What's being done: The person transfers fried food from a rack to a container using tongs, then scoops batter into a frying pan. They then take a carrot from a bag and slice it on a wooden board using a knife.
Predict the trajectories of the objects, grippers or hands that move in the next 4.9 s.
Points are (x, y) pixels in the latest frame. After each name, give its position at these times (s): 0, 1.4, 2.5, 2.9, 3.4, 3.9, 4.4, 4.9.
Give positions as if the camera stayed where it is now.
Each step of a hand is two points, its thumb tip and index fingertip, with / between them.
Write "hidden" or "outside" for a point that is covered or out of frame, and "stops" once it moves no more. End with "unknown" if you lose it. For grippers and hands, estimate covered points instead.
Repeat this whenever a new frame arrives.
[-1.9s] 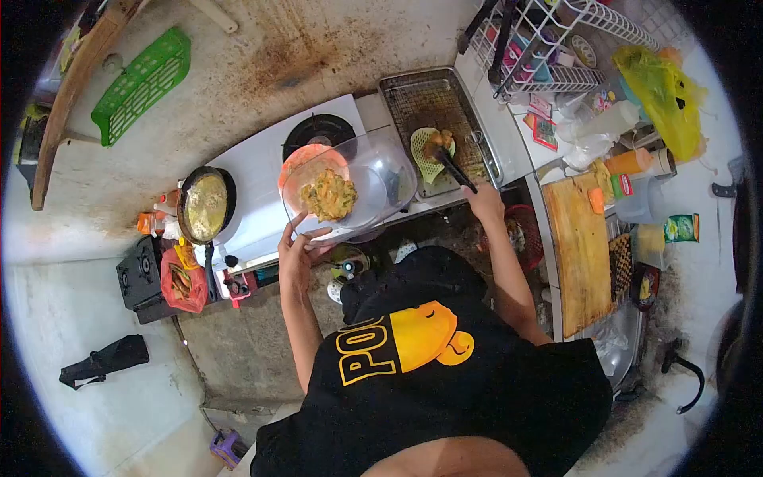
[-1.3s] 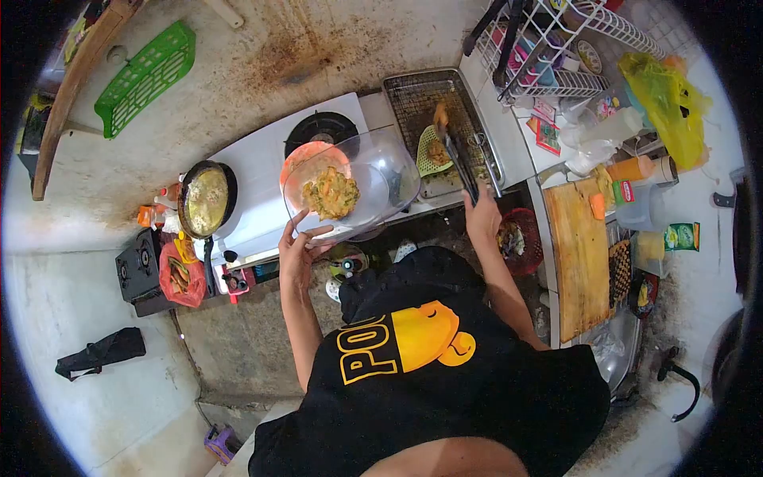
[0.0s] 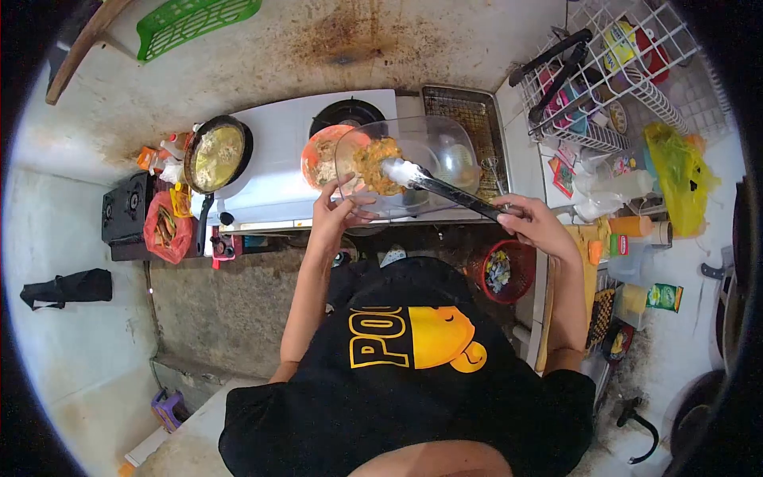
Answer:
clear plastic container: (408, 166) (392, 162) (398, 166) (347, 157) (361, 173) (355, 176) (359, 178) (382, 178)
black and steel tongs: (451, 193) (462, 210) (506, 139) (500, 201) (503, 194) (499, 184) (492, 196) (490, 186)
golden vegetable fritter: (373, 169) (364, 167) (372, 173) (325, 168) (338, 183) (336, 190) (340, 192) (364, 189)
golden vegetable fritter: (384, 161) (380, 186) (398, 185) (352, 178) (364, 194) (362, 197) (367, 199) (390, 197)
golden vegetable fritter: (470, 168) (470, 168) (470, 168) (470, 168) (470, 168) (472, 166) (475, 165) (479, 140)
left hand: (353, 200)/(351, 176) (342, 202)/(339, 178) (342, 201)/(342, 177) (301, 200)/(297, 178) (311, 214)/(308, 189) (307, 216)/(302, 191) (313, 214)/(305, 193) (334, 213)/(330, 185)
right hand: (500, 218)/(492, 209) (522, 243)/(520, 201) (548, 191)/(542, 170) (512, 204)/(510, 220) (511, 187)/(512, 205) (505, 177)/(504, 201) (497, 197)/(499, 210) (508, 215)/(506, 217)

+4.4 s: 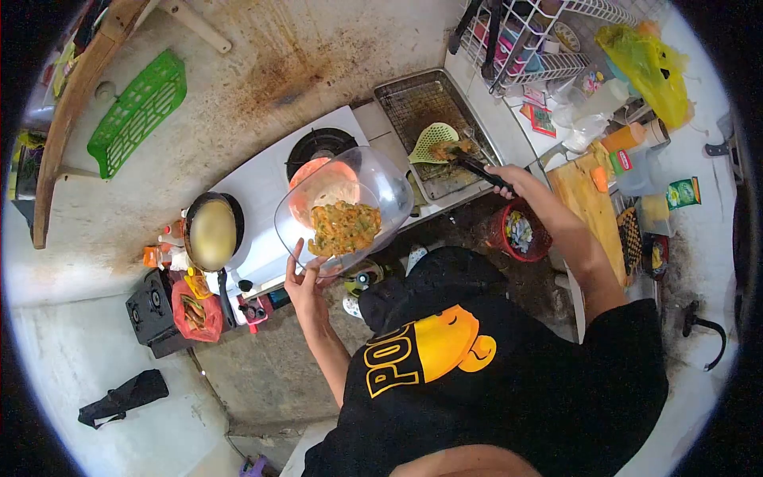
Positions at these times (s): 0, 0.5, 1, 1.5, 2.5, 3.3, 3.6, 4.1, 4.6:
clear plastic container: (345, 209) (366, 200) (374, 203) (417, 222) (379, 185) (295, 117) (293, 129) (310, 141) (302, 143)
black and steel tongs: (479, 169) (472, 162) (466, 158) (420, 158) (432, 76) (474, 171) (448, 180) (434, 192) (440, 173)
golden vegetable fritter: (333, 229) (353, 218) (356, 219) (399, 236) (370, 209) (292, 137) (291, 146) (305, 152) (301, 154)
golden vegetable fritter: (360, 225) (381, 214) (387, 219) (437, 236) (402, 191) (315, 119) (309, 133) (323, 141) (318, 141)
golden vegetable fritter: (448, 150) (438, 127) (381, 160) (395, 204) (351, 167) (275, 108) (279, 122) (301, 126) (297, 126)
left hand: (316, 260)/(301, 242) (335, 251)/(322, 226) (330, 249)/(319, 222) (362, 253)/(360, 223) (341, 240)/(336, 216) (263, 161)/(264, 151) (267, 160)/(266, 150) (283, 170)/(279, 159) (255, 193)/(260, 192)
right hand: (484, 168)/(492, 179) (500, 184)/(499, 186) (523, 160)/(512, 138) (457, 128)/(431, 100) (491, 70)/(476, 37) (497, 183)/(488, 200) (474, 193)/(471, 212) (464, 201)/(462, 220) (460, 192)/(456, 199)

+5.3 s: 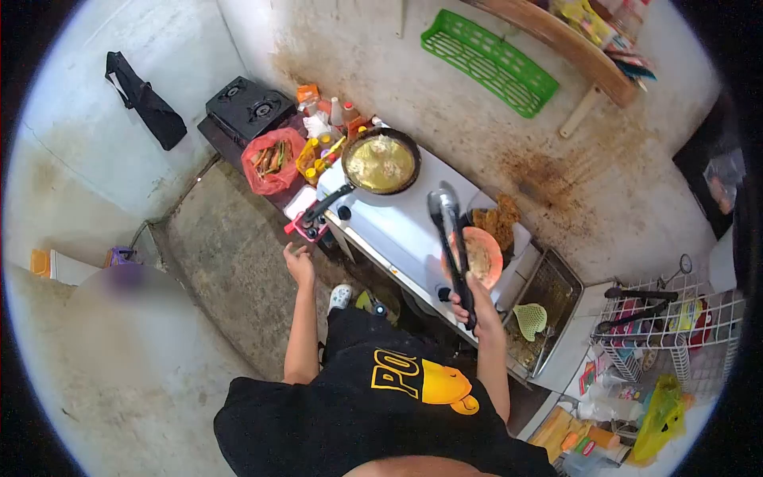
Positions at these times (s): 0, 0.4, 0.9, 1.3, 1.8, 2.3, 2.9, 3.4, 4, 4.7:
black and steel tongs: (454, 253) (384, 190) (365, 179) (356, 182) (356, 176) (369, 191) (376, 188) (369, 180) (372, 153) (382, 136)
left hand: (298, 245)/(296, 239) (316, 206)/(314, 208) (324, 208)/(325, 214) stops
right hand: (471, 272)/(460, 280) (389, 187)/(394, 209) (370, 178)/(370, 198) (360, 180)/(360, 199) (361, 174)/(361, 193) (380, 190)/(363, 206) (383, 189)/(369, 202) (377, 178)/(368, 197) (377, 154)/(368, 174) (383, 147)/(400, 150)

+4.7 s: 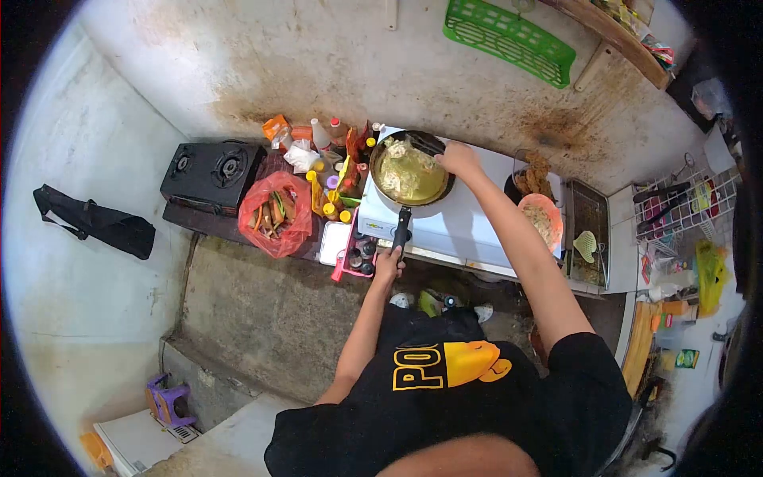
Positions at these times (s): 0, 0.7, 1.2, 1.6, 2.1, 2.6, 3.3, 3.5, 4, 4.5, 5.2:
black and steel tongs: (427, 145) (425, 144) (448, 183) (446, 178) (459, 191) (444, 193) (463, 200) (469, 203) (450, 190) (602, 243) (600, 249)
left hand: (400, 244)/(400, 252) (399, 245)/(400, 253) (401, 247)/(402, 255) (398, 251)/(401, 257) (389, 257)/(393, 260) (408, 251)/(403, 241) (473, 244)/(468, 247) (481, 245)/(473, 245) (450, 242)/(455, 245) (490, 252)/(490, 254) (506, 249)/(505, 251)
right hand: (435, 157)/(450, 153) (436, 156)/(447, 145) (461, 196)/(474, 185) (457, 192)/(468, 183) (468, 214)/(481, 202) (452, 224)/(464, 221) (462, 225)/(453, 235) (469, 224)/(463, 234) (456, 211)/(455, 224) (596, 246)/(594, 260) (589, 256)/(599, 266)

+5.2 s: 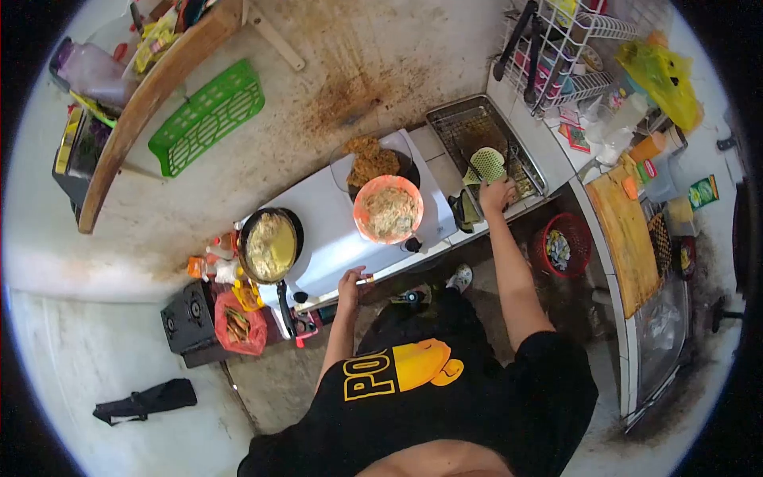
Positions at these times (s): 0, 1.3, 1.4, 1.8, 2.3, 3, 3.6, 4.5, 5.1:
metal spoon: (411, 231) (391, 208) (386, 225) (392, 228) (397, 233) (399, 208) (296, 226) (280, 254) (273, 253)
left hand: (354, 269)/(363, 266) (380, 239)/(367, 226) (379, 242)/(367, 226) (381, 241)/(366, 227) (381, 238)/(367, 226) (377, 245)/(365, 233) (307, 299)/(307, 290) (272, 329)/(272, 323) (273, 333)/(273, 326)
right hand: (483, 184)/(505, 184) (408, 208)/(400, 201) (402, 228)/(396, 224) (412, 230)/(401, 227) (408, 232)/(401, 227) (422, 212)/(412, 208) (315, 226)/(310, 221) (293, 249)/(291, 246) (288, 251)/(285, 245)

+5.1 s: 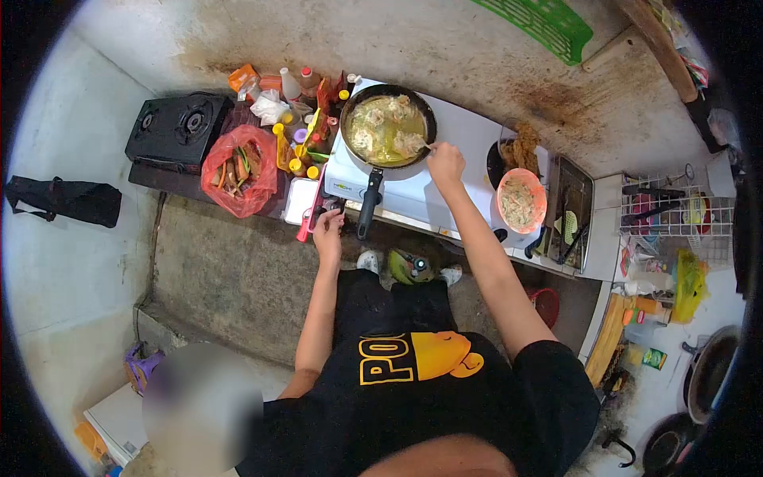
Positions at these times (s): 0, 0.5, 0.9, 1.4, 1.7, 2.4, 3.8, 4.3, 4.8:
metal spoon: (420, 144) (416, 145) (423, 143) (445, 131) (538, 156) (540, 227) (532, 227) (525, 224) (513, 221)
left hand: (335, 218)/(338, 211) (332, 220)/(336, 212) (333, 217)/(336, 212) (331, 220)/(333, 213) (333, 217)/(337, 210) (426, 218)/(432, 214) (504, 220)/(496, 194) stops
right hand: (437, 156)/(435, 148) (429, 155)/(428, 151) (439, 155)/(434, 144) (457, 151)/(449, 144) (541, 183)/(536, 170) (543, 246)/(545, 234) (531, 240)/(531, 228) (526, 236)/(525, 226) (521, 229)/(516, 220)

